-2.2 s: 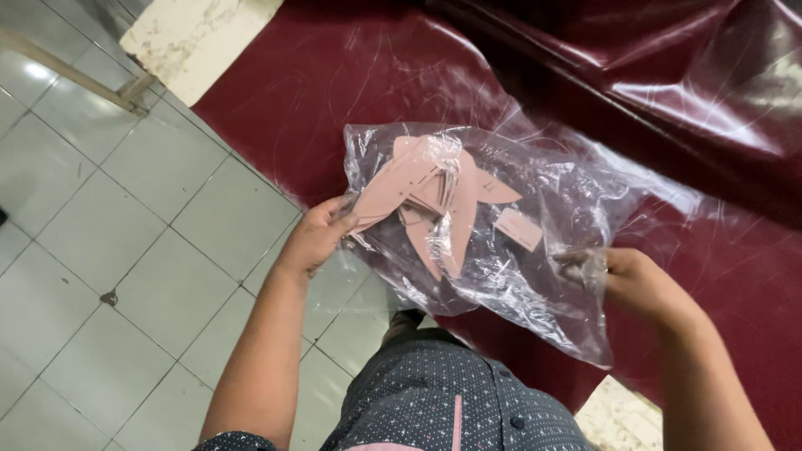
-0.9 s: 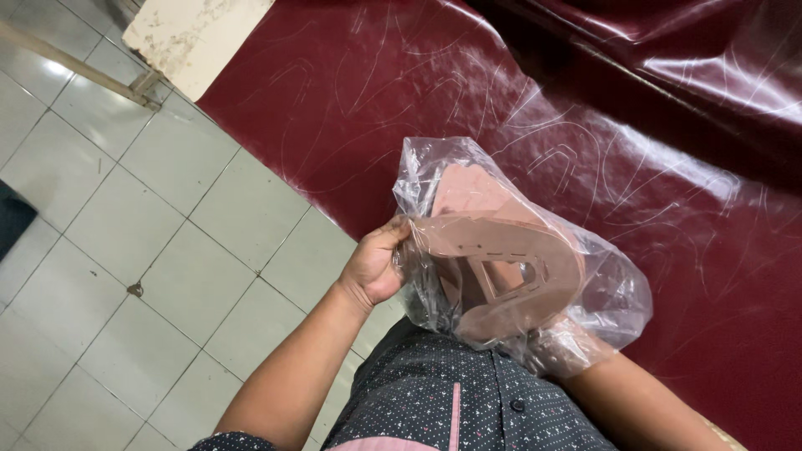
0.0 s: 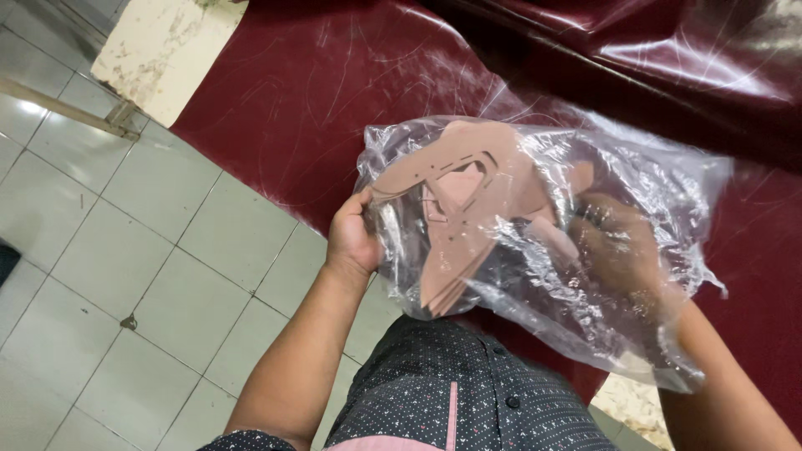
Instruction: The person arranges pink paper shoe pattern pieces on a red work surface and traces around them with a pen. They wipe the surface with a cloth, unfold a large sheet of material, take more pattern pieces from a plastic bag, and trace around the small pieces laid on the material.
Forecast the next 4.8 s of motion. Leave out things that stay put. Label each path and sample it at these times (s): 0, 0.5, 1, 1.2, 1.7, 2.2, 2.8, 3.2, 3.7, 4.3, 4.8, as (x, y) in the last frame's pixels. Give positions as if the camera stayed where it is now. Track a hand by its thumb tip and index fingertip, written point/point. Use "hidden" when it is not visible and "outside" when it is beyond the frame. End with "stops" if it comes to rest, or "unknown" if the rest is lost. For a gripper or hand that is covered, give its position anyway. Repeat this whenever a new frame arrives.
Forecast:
clear plastic bag of pink pattern pieces: (533, 232) (541, 242) (547, 260) (545, 262) (545, 252) (530, 228) (502, 194) (487, 177) (479, 181) (488, 176) (480, 181)
left hand: (369, 186)/(395, 175) (380, 198)/(407, 184) (407, 212)/(424, 201) (405, 216)/(419, 207) (415, 208)/(425, 201) (364, 178)/(387, 166) (354, 169)/(379, 159) (355, 167)/(374, 157) (365, 167)/(380, 157) (364, 159)/(378, 150) (381, 171)/(385, 149)
right hand: (568, 222)/(561, 219) (581, 233)/(574, 240) (502, 251)/(491, 236) (500, 242)/(489, 226) (514, 228)/(506, 209) (646, 296)/(655, 261) (592, 245)/(587, 228) (575, 228)/(578, 217) (532, 207)/(545, 185) (541, 226)/(540, 204) (527, 225)/(540, 206)

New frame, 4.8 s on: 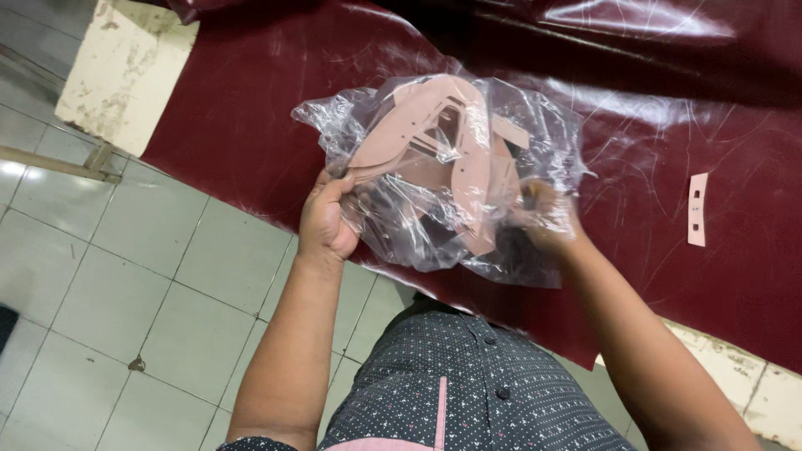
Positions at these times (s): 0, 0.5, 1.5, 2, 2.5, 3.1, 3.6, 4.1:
clear plastic bag of pink pattern pieces: (451, 175) (525, 117) (446, 200) (450, 192) (457, 196) (467, 199) (469, 201) (480, 204)
small rounded pink pattern piece: (510, 132) hidden hidden (526, 254) (441, 224) hidden hidden hidden
left hand: (349, 179)/(350, 156) (348, 115)/(334, 98) (367, 238)/(360, 215) (364, 225)/(355, 211) (374, 216)/(343, 197) (394, 240)/(376, 225) (395, 243)/(389, 229) (406, 249)/(390, 208)
right hand: (505, 212)/(517, 192) (592, 167)/(597, 168) (471, 227)/(462, 202) (541, 283)/(561, 255) (496, 233)/(494, 214) (487, 157)/(497, 150) (492, 246)/(488, 228) (499, 238)/(492, 188)

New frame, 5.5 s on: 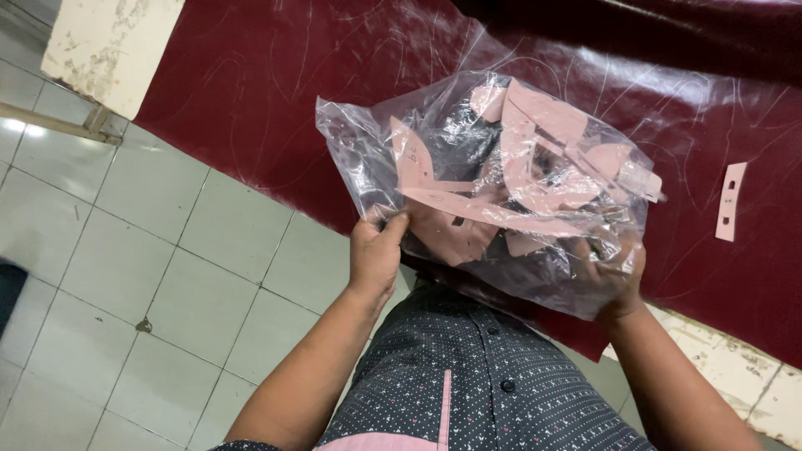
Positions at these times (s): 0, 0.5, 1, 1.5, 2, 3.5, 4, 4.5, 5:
clear plastic bag of pink pattern pieces: (495, 188) (495, 186) (464, 169) (479, 167) (456, 153) outside outside stops
pink pattern strip with two small holes: (729, 202) (729, 202) (729, 202) (729, 202) (729, 202) (729, 202) (768, 217) (740, 266) (727, 268)
small rounded pink pattern piece: (640, 180) (642, 190) (644, 199) (644, 199) (638, 194) hidden hidden hidden hidden
left hand: (404, 215)/(410, 211) (395, 207)/(407, 207) (377, 192)/(387, 181) (498, 244)/(486, 199) (654, 278)/(648, 200) outside (543, 249)/(559, 213) (499, 278)/(502, 225) (501, 290)/(500, 222)
right hand: (575, 235)/(581, 218) (537, 230)/(551, 206) (521, 250)/(520, 231) (592, 224)/(589, 210) (662, 217)/(697, 191) (735, 265)/(734, 256) (759, 234)/(778, 243) (693, 286)/(711, 274) (734, 215)/(760, 215)

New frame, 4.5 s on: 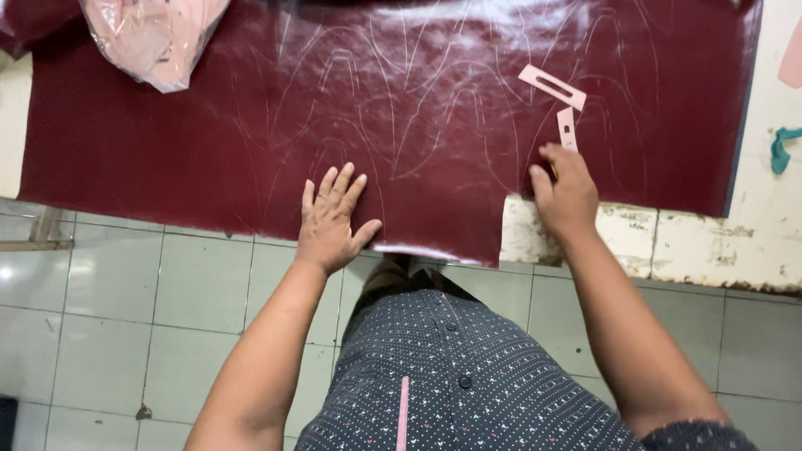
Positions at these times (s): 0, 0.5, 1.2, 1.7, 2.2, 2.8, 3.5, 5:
pink pattern strip with two small holes: (568, 135) (567, 144) (567, 144) (575, 114) (592, 111) stops
pink pattern strip with a long slot: (553, 86) (556, 80) (499, 219) (499, 219) (499, 219) (493, 213) (495, 210) (499, 208)
large glossy maroon sheet: (382, 94) (382, 94) (382, 94) (391, 74) (412, 71) (415, 91) stops
thin tracing pen: hidden hidden (517, 220) hidden hidden (545, 211) (538, 222) (557, 179)
left hand: (378, 225)/(361, 176) (380, 233)/(357, 174) (380, 190)/(370, 147) (379, 99)/(373, 59) (462, 183)/(481, 158) (501, 234)/(508, 191) stops
right hand: (537, 168)/(545, 151) (557, 97)/(579, 90) (501, 220)/(513, 212) (551, 133)/(589, 108) (570, 130)/(608, 102) (544, 217)/(544, 207) (534, 230)/(537, 215) (571, 192)/(563, 187)

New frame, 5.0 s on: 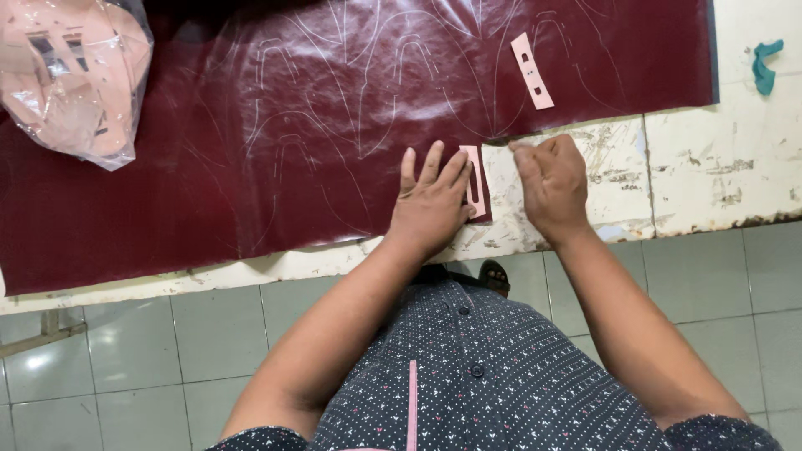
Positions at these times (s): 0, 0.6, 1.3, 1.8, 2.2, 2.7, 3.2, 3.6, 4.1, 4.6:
thin tracing pen: (506, 145) (480, 139) (490, 179) (492, 216) (476, 222) (475, 173) (479, 163) (471, 143) (480, 168) (479, 186)
left hand: (472, 210)/(467, 162) (469, 207)/(475, 171) (468, 210)/(471, 173) (468, 209)/(466, 192) (460, 205)/(468, 184) (469, 213)/(462, 156) (469, 216)/(464, 176) stops
right hand: (522, 154)/(515, 150) (491, 134)/(486, 132) (492, 185)/(499, 179) (496, 222)/(499, 219) (482, 226)/(485, 220) (475, 179)/(479, 174) (480, 161)/(483, 158) (473, 142)/(477, 141) (484, 174)/(491, 171) (481, 193)/(486, 189)

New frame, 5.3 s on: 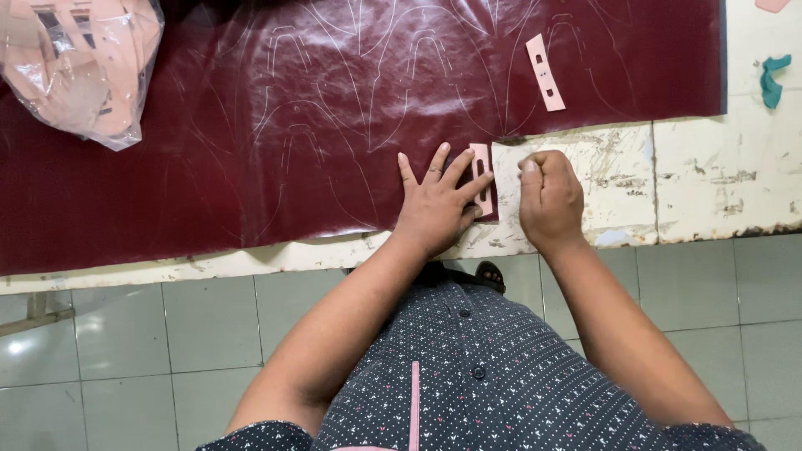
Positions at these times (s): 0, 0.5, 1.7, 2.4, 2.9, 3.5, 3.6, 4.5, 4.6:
pink pattern strip with a long slot: (481, 179) (459, 181) stops
thin tracing pen: (523, 164) (521, 173) (521, 173) (528, 172) (471, 141) (469, 145) (472, 147) (471, 219) (462, 222)
left hand: (477, 212)/(486, 176) (456, 211)/(459, 177) (462, 211)/(459, 179) (462, 212)/(459, 179) (459, 213)/(457, 175) (458, 212)/(458, 174) (459, 212)/(458, 174) (454, 207)/(451, 192) (453, 207)/(451, 192)
right hand: (528, 164)/(528, 165) (518, 183)/(522, 169) (519, 184)/(522, 170) (522, 185)/(530, 162) (481, 136)/(475, 132) (471, 144)/(472, 141) (474, 145)/(476, 142) (477, 224)/(477, 218) (470, 228)/(470, 221)

